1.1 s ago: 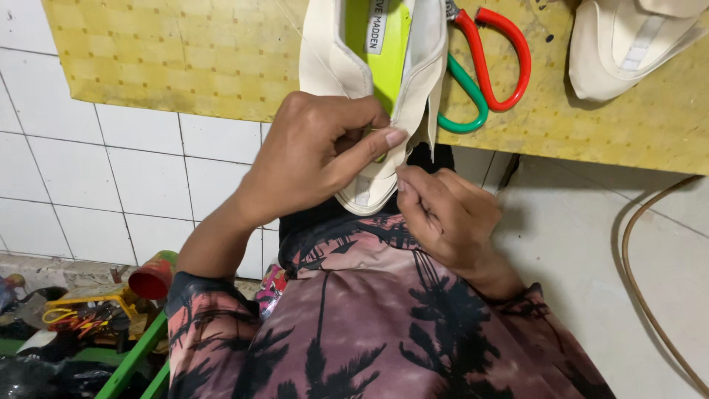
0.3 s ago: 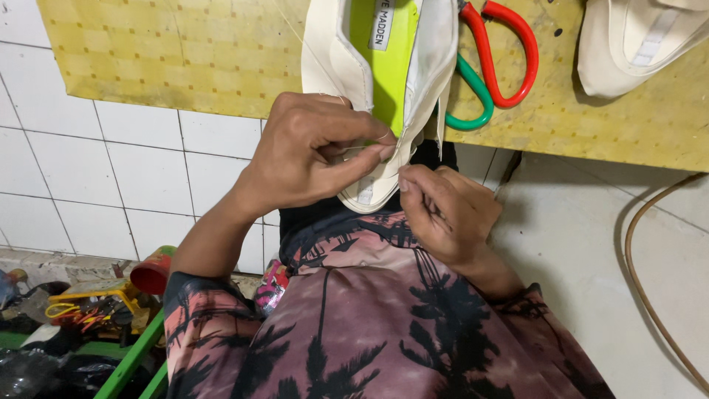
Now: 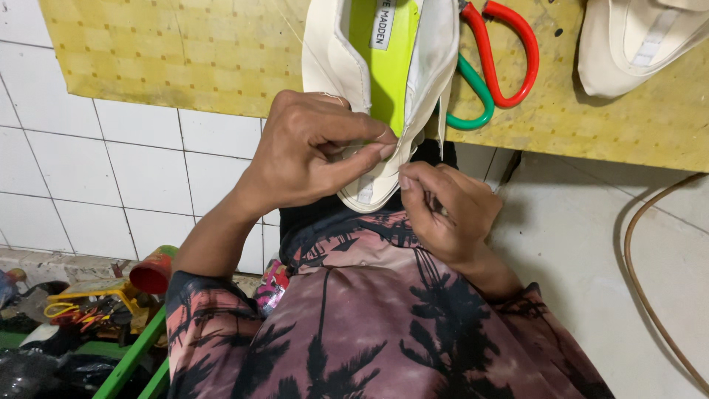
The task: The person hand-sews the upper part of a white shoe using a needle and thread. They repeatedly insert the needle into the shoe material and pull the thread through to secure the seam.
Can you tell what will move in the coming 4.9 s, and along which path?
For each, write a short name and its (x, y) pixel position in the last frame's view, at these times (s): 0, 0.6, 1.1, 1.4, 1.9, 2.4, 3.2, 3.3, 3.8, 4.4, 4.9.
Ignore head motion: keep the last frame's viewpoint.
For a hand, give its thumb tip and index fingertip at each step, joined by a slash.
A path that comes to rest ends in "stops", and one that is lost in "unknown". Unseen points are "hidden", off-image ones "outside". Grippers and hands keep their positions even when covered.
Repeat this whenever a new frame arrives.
white shoe with lime insole: (382, 80) (382, 81) (384, 80) (378, 81) (366, 82) (365, 81) (369, 81) (372, 81) (381, 80) stops
sewing needle with white thread: (399, 162) (455, 166) (430, 154) (403, 161) (382, 160) (384, 157) (388, 156) (392, 156) (407, 150) hidden hidden
left hand: (394, 146)/(394, 144) (387, 148)/(384, 129) (398, 164)/(387, 155) (387, 153)/(383, 148) (370, 152)/(366, 146) (373, 152)/(367, 145) (378, 149)/(375, 145) (380, 149)/(378, 145) (392, 147)/(395, 148) stops
right hand: (408, 172)/(402, 171) (469, 153)/(477, 145) (452, 199)/(436, 158) (417, 179)/(411, 164) (402, 168)/(389, 156) (401, 171)/(390, 156) (413, 169)/(396, 157) (418, 167)/(397, 157) (438, 170)/(411, 151) (416, 147)/(400, 139) (416, 145)/(407, 139)

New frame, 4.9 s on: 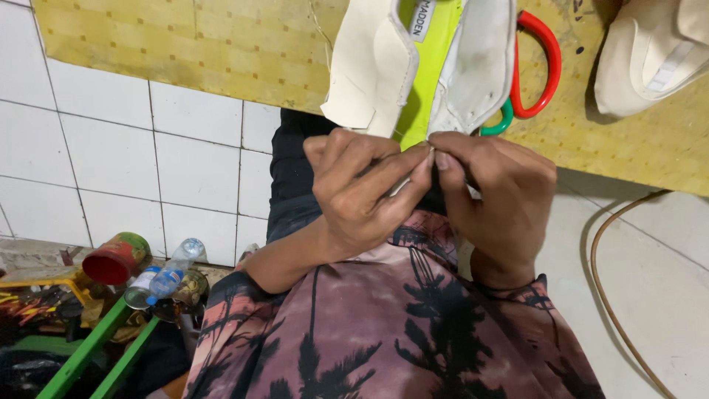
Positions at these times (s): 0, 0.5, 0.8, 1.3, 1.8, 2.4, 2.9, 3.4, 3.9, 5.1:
white shoe with lime insole: (419, 78) (417, 78) (416, 80) (416, 82) (420, 78) (424, 82) (439, 83) (432, 84) (420, 81) (419, 82)
sewing needle with white thread: hidden hidden hidden hidden (470, 193) (457, 165) (553, 166) (428, 176) (414, 178) (414, 168)
left hand: (425, 147)/(428, 151) (417, 166)/(407, 163) (428, 152)/(422, 155) (415, 156)/(420, 145) (429, 149)/(426, 138) (395, 137)/(409, 149) (371, 162)/(375, 199) (447, 162)/(418, 158) (444, 138)/(399, 159) (425, 148)/(425, 149)
right hand: (447, 148)/(435, 141) (452, 159)/(450, 154) (447, 160)/(444, 154) (443, 159)/(440, 158) (494, 203)/(480, 206) (442, 198)/(446, 177) (564, 158)/(558, 161) (435, 186)/(435, 175) (429, 187)/(414, 176) (422, 179)/(415, 170)

